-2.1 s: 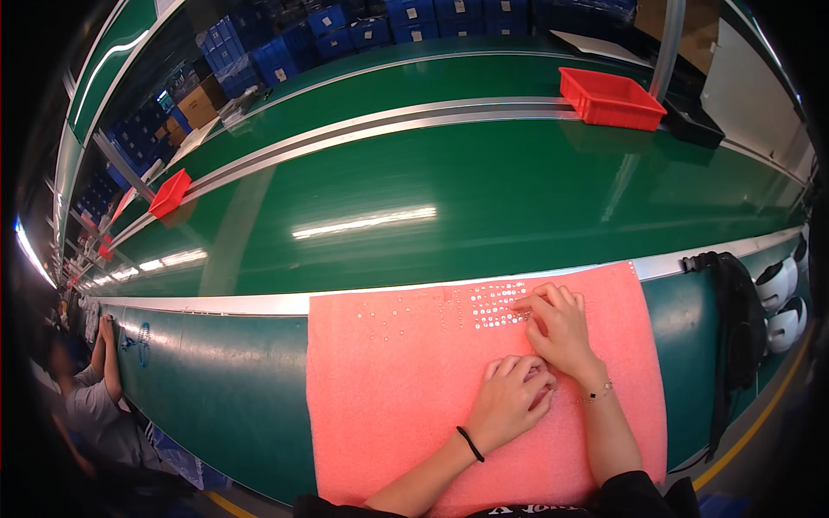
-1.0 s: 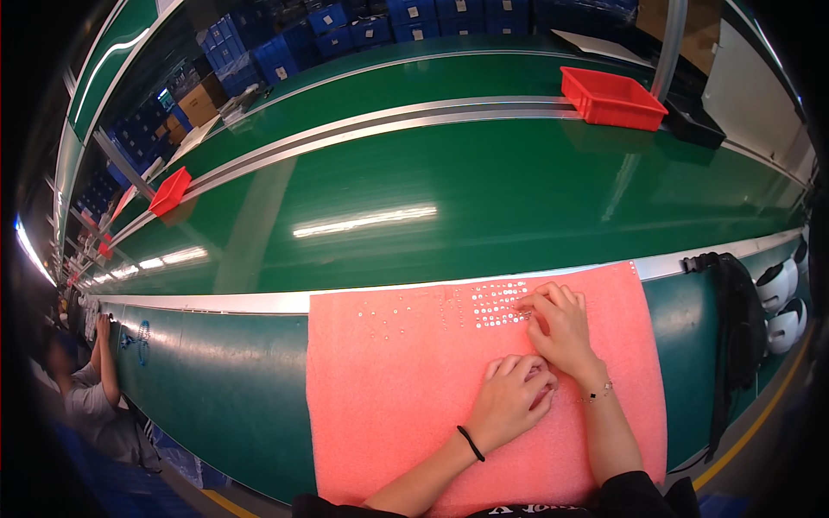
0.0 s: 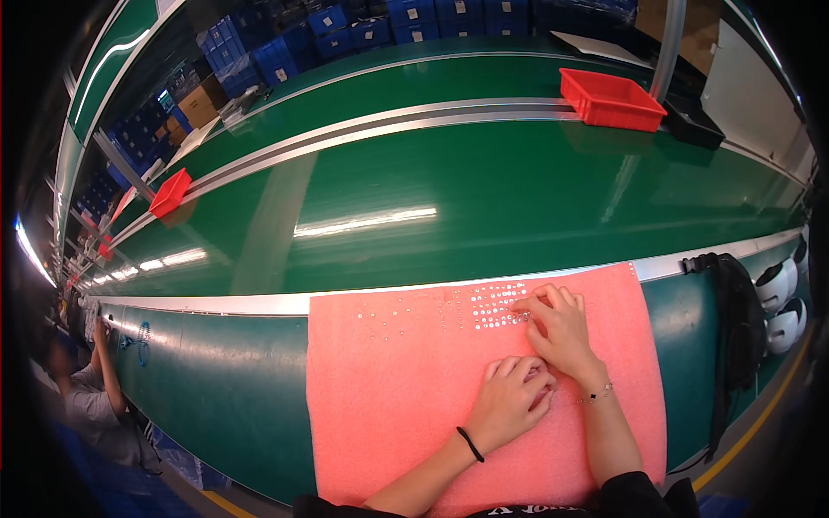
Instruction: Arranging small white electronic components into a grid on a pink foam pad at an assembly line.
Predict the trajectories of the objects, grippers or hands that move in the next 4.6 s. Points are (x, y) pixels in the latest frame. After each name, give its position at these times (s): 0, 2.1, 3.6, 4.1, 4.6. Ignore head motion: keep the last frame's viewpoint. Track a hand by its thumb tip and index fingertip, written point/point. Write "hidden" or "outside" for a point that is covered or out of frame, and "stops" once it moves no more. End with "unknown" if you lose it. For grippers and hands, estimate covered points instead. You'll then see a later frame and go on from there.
left hand: (546, 396)/(549, 386) (545, 396)/(548, 387) (543, 396)/(546, 387) (531, 397)/(532, 386) (533, 397)/(536, 387)
right hand: (533, 322)/(517, 310) (535, 316)/(528, 302) (530, 319)/(528, 311) (515, 322)/(510, 307) (514, 327)/(510, 316)

